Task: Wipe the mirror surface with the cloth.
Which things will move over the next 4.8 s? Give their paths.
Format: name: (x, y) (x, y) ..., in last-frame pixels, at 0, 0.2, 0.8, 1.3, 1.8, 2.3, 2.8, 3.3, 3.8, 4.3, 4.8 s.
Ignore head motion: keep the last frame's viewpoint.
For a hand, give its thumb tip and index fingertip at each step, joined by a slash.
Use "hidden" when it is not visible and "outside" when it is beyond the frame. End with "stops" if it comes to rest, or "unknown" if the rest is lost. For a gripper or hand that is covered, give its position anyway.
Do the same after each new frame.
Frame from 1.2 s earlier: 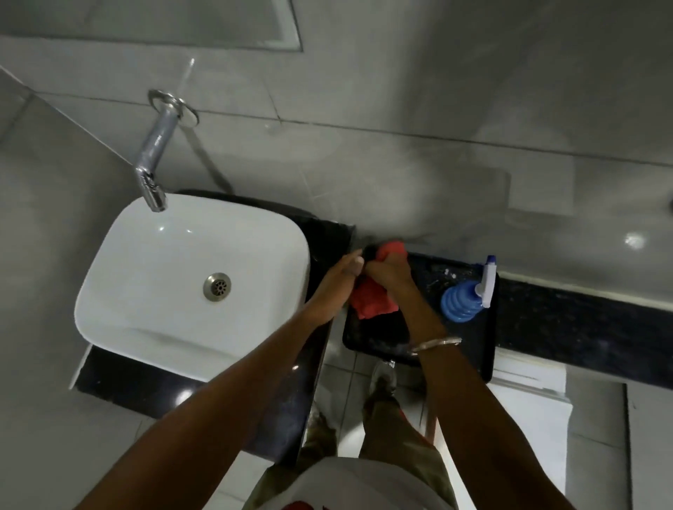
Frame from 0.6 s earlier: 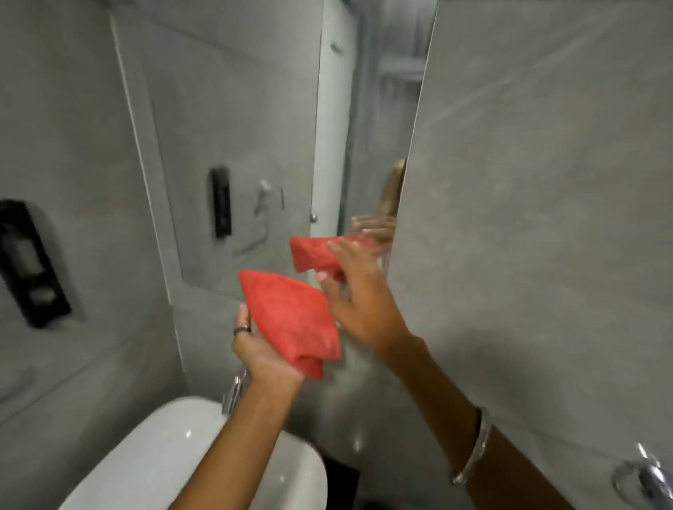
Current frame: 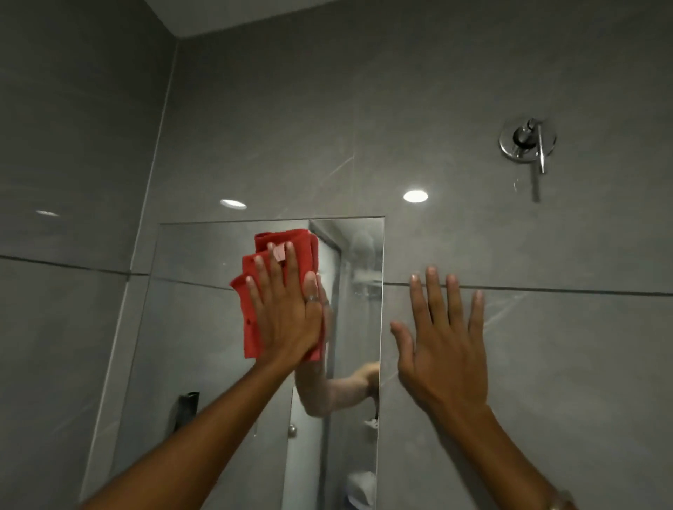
red cloth: (278, 289) (310, 235) (294, 243) (352, 346) outside (345, 305) (313, 257) (216, 262) (174, 277) (161, 404) outside
left hand: (302, 276)/(277, 249) (341, 218)/(314, 190) (326, 229)/(307, 199) (392, 357)/(380, 314) outside (385, 312)/(369, 268) (334, 276)/(346, 240) (234, 249)/(229, 220) (187, 268)/(174, 241) (168, 405)/(141, 395) outside
right hand: (400, 320)/(425, 276) (401, 320)/(423, 276) (421, 325)/(447, 285) (419, 402)/(434, 356) outside/(428, 466) (401, 360)/(415, 314) (388, 344)/(400, 300) (386, 354)/(399, 308) (386, 353)/(398, 308) (384, 405)/(395, 358) (402, 468)/(404, 421)

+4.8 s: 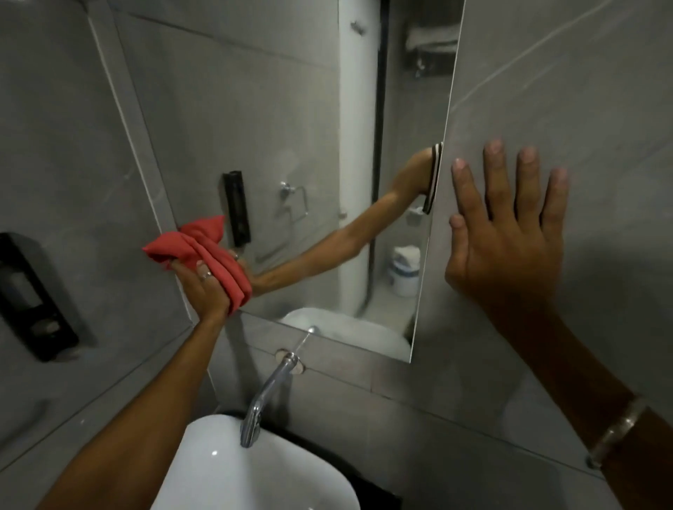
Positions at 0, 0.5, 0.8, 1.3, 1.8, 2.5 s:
red cloth: (202, 265) (369, 290) (400, 171) outside (402, 326) outside
left hand: (200, 262)/(173, 259) (398, 304)/(363, 274) (457, 179)/(431, 138) outside (424, 362)/(422, 319) outside
right hand: (463, 212)/(477, 159) (462, 212)/(474, 157) (514, 197)/(540, 129) (534, 180)/(568, 108) (512, 321)/(515, 282) outside

